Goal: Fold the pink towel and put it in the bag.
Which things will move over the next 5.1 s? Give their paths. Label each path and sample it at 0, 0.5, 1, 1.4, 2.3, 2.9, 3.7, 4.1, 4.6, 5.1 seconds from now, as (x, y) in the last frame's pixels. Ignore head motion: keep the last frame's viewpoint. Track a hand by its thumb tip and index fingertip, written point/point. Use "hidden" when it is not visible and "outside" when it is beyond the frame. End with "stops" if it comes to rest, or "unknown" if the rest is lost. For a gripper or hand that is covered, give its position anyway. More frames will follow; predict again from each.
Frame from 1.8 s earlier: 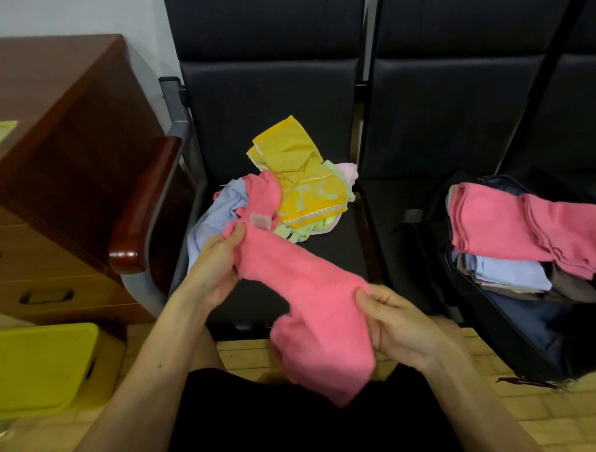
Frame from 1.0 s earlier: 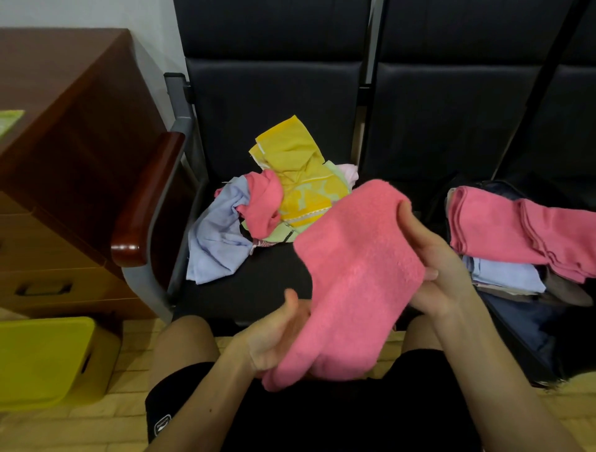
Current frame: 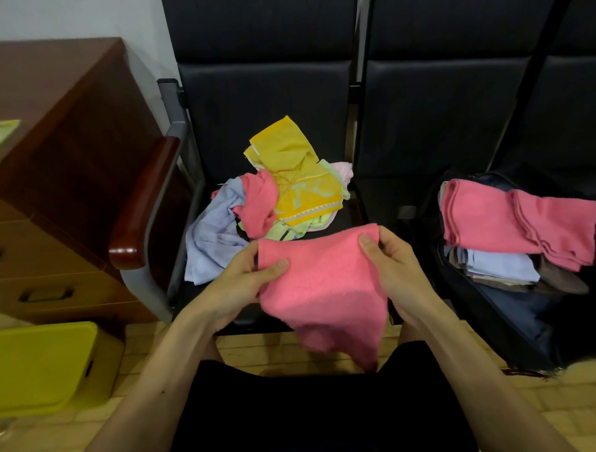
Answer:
pink towel: (326, 287) (313, 241) (329, 249) (319, 263) (321, 270) (319, 290) (327, 322) (326, 316) (308, 289) (302, 235)
left hand: (289, 257)/(289, 243) (275, 190)/(245, 152) (283, 243)/(291, 203) (274, 221)/(275, 191) (279, 225)/(274, 209) (300, 205)/(301, 201) (264, 267)/(317, 278) (296, 287)/(305, 279) (282, 250)/(283, 244) (266, 202)/(260, 179)
right hand: (360, 235)/(347, 241) (360, 197)/(377, 148) (340, 203)/(339, 155) (359, 194)/(357, 172) (376, 198)/(372, 193) (337, 315)/(322, 304) (350, 266)/(328, 255) (345, 263)/(331, 264) (339, 251)/(354, 234) (346, 207)/(351, 180)

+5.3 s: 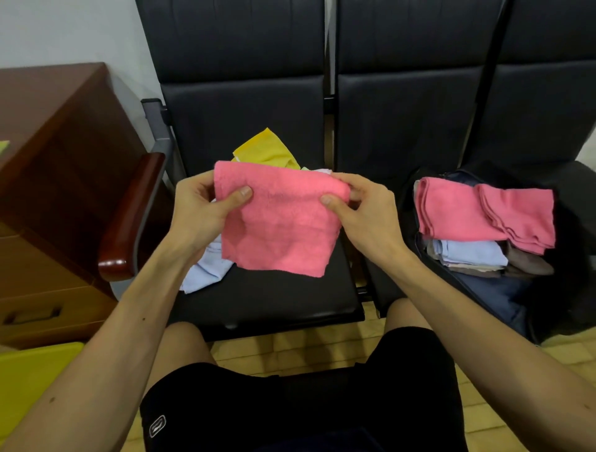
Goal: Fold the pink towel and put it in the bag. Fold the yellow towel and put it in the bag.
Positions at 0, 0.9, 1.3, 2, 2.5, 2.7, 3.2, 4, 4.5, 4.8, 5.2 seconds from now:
pink towel: (279, 219) (297, 253) (312, 277) (490, 268) (537, 206) (529, 214) (535, 215) stops
pink towel: (245, 208) (245, 208) (245, 208) (245, 208) (245, 208) (245, 208) (245, 208) (244, 210) (238, 191) (230, 185) (280, 214)
left hand: (252, 189)/(246, 173) (278, 191)/(279, 184) (294, 238)/(273, 216) (469, 278)/(456, 232) (515, 222)/(505, 178) (506, 230)/(494, 191) (427, 183)/(428, 176) (236, 242)/(240, 243) (228, 186)/(231, 192) (222, 112)/(226, 116) (233, 49)/(242, 58)
right hand: (322, 194)/(330, 169) (313, 276)/(310, 242) (341, 260)/(333, 257) (505, 253)/(506, 252) (553, 201)/(562, 196) (548, 211)/(560, 207) (445, 195)/(449, 186) (251, 244)/(245, 235) (242, 222)/(259, 201) (238, 186)/(247, 182) (287, 188)/(301, 174)

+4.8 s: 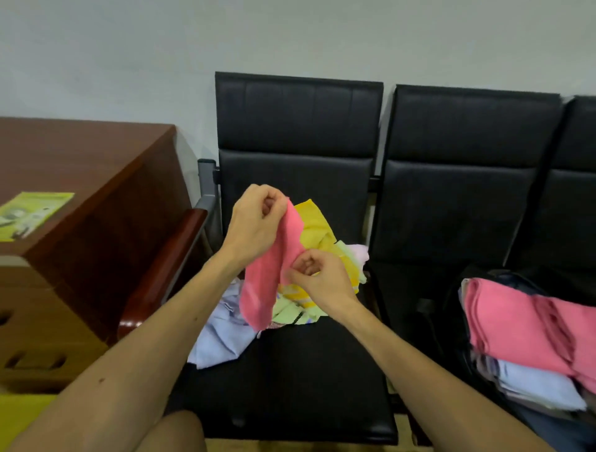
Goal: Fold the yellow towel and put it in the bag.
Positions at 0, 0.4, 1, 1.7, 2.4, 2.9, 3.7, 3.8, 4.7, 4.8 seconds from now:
pink towel: (272, 266) (326, 319) (347, 312) (416, 360) (421, 336) (418, 405) (396, 414) (386, 426) (337, 440) (337, 438)
left hand: (281, 200)/(285, 206) (317, 165)/(324, 175) (339, 175)/(345, 185) (418, 411)/(405, 372) (421, 250)/(479, 220) (541, 202)/(552, 216) (283, 348)/(260, 326) (264, 354)/(253, 321) (305, 387)/(302, 398) (296, 388)/(306, 398)
right hand: (283, 274)/(293, 272) (342, 298)/(358, 282) (408, 287)/(405, 293) (475, 201)/(461, 208) (524, 188)/(466, 225) (503, 324)/(485, 220) (512, 312)/(537, 337) (503, 346)/(530, 365) (379, 383)/(369, 389) (374, 386)/(368, 396)

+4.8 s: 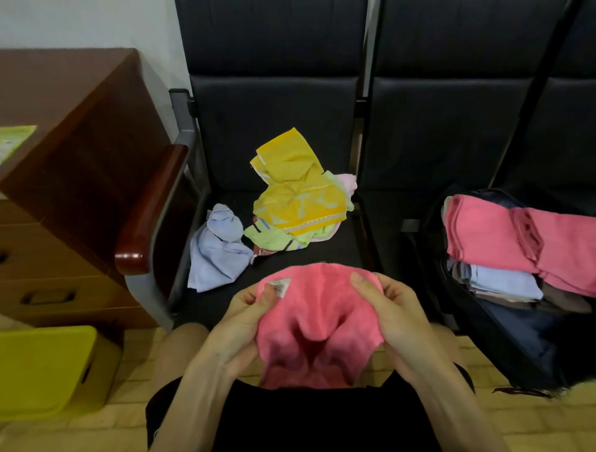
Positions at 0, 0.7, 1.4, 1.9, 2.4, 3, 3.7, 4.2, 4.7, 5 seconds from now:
pink towel: (319, 322) (319, 317) (321, 313) (339, 266) (359, 276) (338, 282) (333, 307) (349, 286) (353, 301) (354, 301)
left hand: (279, 283)/(289, 292) (324, 298)/(330, 282) (320, 273)/(333, 269) (295, 187)/(312, 181) (289, 186)/(298, 196) (327, 174)/(343, 176) (262, 226)/(271, 231) (302, 265)/(328, 278) (319, 286)/(338, 307) (341, 285)/(347, 290)
right hand: (349, 277)/(345, 290) (336, 274)/(323, 295) (349, 281)/(340, 295) (392, 189)/(389, 181) (422, 170)/(396, 208) (399, 226)/(366, 234) (369, 282)/(327, 270) (402, 210)/(357, 212) (408, 243)/(377, 223) (420, 217)/(375, 227)

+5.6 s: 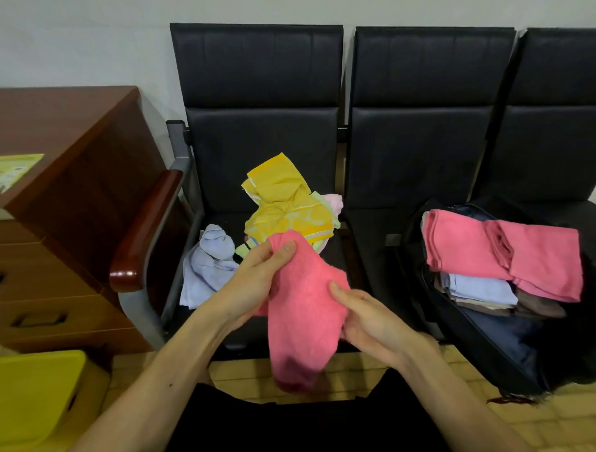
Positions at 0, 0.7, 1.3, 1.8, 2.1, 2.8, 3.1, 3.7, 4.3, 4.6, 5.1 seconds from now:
pink towel: (304, 308) (319, 279) (308, 234) (306, 251) (308, 256) (321, 262) (298, 306) (313, 336) (322, 333) (326, 291) (312, 233)
left hand: (293, 243)/(304, 244) (283, 239)/(285, 214) (269, 177)/(250, 144) (274, 202)/(272, 185) (278, 209)/(272, 203) (293, 177)/(291, 178) (272, 177)/(267, 186) (256, 246)/(302, 261) (296, 288)/(306, 291) (293, 266)/(296, 272) (284, 210)/(287, 203)
right hand: (323, 277)/(304, 289) (360, 207)/(348, 212) (350, 178)/(372, 150) (357, 195)/(359, 177) (363, 205)/(363, 201) (362, 276)/(335, 265) (334, 300)/(313, 306) (361, 267)/(322, 273) (348, 296)/(345, 288) (355, 267)/(382, 244) (349, 221)/(359, 183)

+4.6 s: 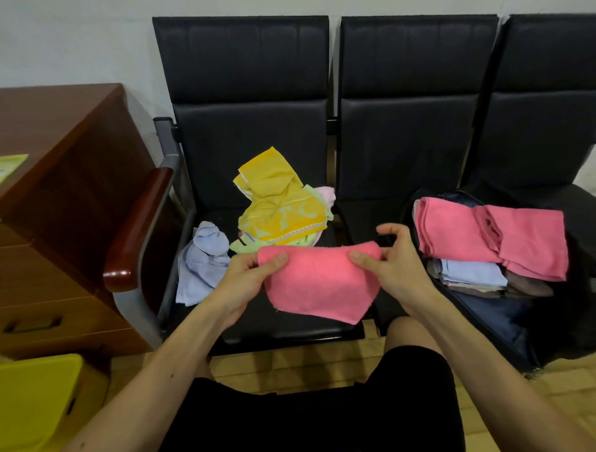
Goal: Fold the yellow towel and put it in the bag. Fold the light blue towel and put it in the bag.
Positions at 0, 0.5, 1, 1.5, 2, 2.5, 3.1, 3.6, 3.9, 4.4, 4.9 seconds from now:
pink towel: (321, 281) (306, 224) (310, 218) (330, 250) (382, 283) (456, 235) (450, 241) (463, 238) stops
yellow towel: (278, 198) (278, 198) (278, 198) (278, 198) (278, 198) (278, 198) (278, 198) (278, 198) (278, 198) (272, 158) (267, 118)
left hand: (287, 255)/(291, 262) (276, 200)/(279, 193) (281, 186)/(276, 170) (334, 185)/(335, 163) (393, 275)/(361, 218) (462, 233)/(433, 186) (441, 230)/(425, 200) (308, 249)/(308, 249) (280, 244)/(281, 247) (286, 238)/(284, 238) (263, 127)/(264, 137)
right hand: (349, 254)/(374, 230) (340, 209)/(350, 171) (360, 179)/(359, 184) (370, 253)/(352, 247) (432, 268)/(426, 261) (500, 214)/(515, 209) (488, 227)/(502, 219) (344, 248)/(348, 244) (298, 247)/(297, 242) (311, 238)/(305, 230) (278, 179)/(295, 157)

